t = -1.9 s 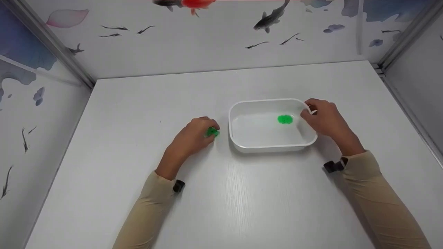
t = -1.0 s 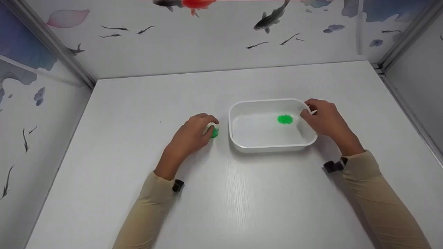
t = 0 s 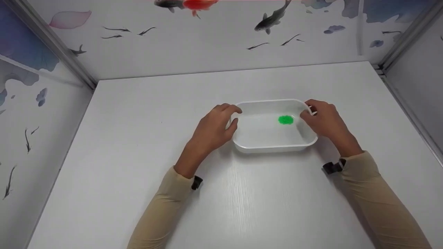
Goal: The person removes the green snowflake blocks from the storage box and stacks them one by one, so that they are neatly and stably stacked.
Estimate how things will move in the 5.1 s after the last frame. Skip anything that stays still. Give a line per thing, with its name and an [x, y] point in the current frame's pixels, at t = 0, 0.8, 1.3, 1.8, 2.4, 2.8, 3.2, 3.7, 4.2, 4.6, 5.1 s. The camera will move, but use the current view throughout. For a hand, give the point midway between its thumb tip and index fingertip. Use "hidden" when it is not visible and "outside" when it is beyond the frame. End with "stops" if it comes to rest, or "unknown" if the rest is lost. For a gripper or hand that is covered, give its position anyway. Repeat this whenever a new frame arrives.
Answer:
green snowflake block: [283, 120] [283, 120] [283, 120] [286, 122] [285, 125] [283, 127] [281, 127] [279, 127] [269, 124] [256, 124] [234, 124]
green snowflake block: [289, 120] [289, 120] [289, 120] [289, 120] [289, 125] [286, 127] [283, 128] [280, 128] stops
left hand: [242, 117] [276, 117] [286, 122] [290, 123] [289, 127] [284, 129] [284, 127] [284, 127] [272, 125] [261, 126] [237, 126]

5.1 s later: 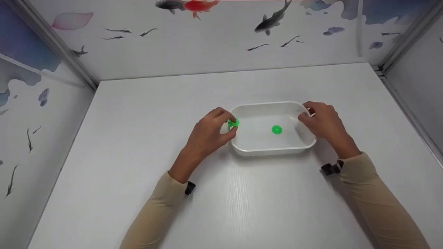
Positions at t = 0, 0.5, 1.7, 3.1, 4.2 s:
green snowflake block: [233, 124] [217, 125] [213, 131] stops
left hand: [237, 126] [222, 127] [218, 133] [222, 120] [266, 120]

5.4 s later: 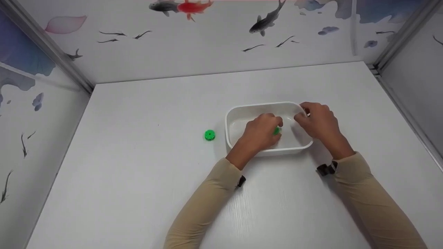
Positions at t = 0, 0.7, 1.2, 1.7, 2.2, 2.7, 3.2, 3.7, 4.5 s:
green snowflake block: [276, 131] [275, 131] [275, 131] [274, 131] [267, 127] [253, 125] [225, 122] [209, 129] [212, 133]
left hand: [283, 131] [277, 131] [276, 130] [277, 129] [274, 128] [260, 127] [235, 124] [219, 131] [221, 136]

